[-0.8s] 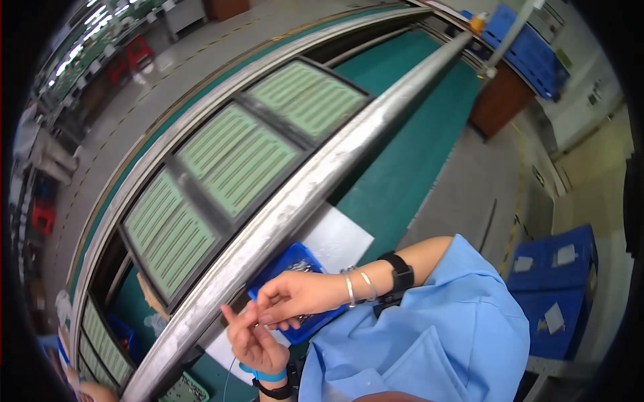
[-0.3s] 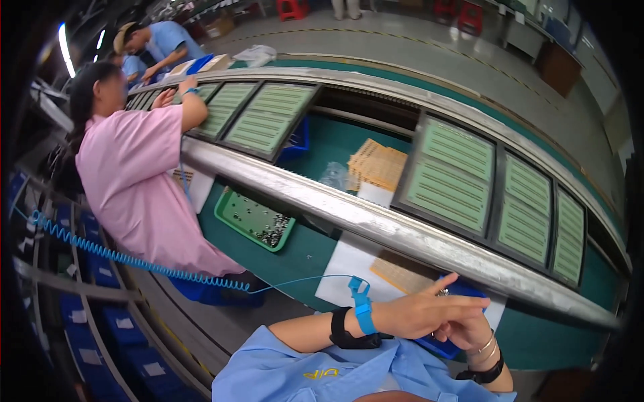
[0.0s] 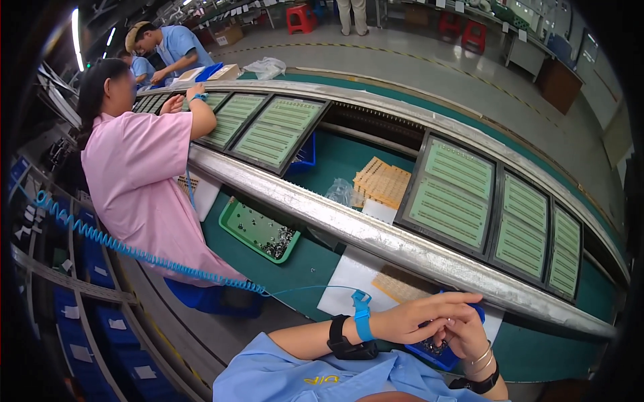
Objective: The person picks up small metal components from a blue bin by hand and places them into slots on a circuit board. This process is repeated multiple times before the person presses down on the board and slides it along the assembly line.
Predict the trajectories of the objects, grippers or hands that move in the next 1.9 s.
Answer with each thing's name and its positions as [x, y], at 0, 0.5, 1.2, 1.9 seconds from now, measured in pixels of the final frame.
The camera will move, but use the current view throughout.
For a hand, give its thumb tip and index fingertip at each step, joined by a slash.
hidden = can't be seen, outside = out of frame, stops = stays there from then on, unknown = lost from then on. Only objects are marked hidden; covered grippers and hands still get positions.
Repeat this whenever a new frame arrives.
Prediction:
left hand: [441, 322]/[473, 306] [442, 323]/[463, 275] [433, 320]/[456, 286] [440, 333]/[446, 329]
right hand: [449, 320]/[446, 315] [454, 319]/[460, 313] [444, 322]/[453, 319] [478, 159]/[482, 159]

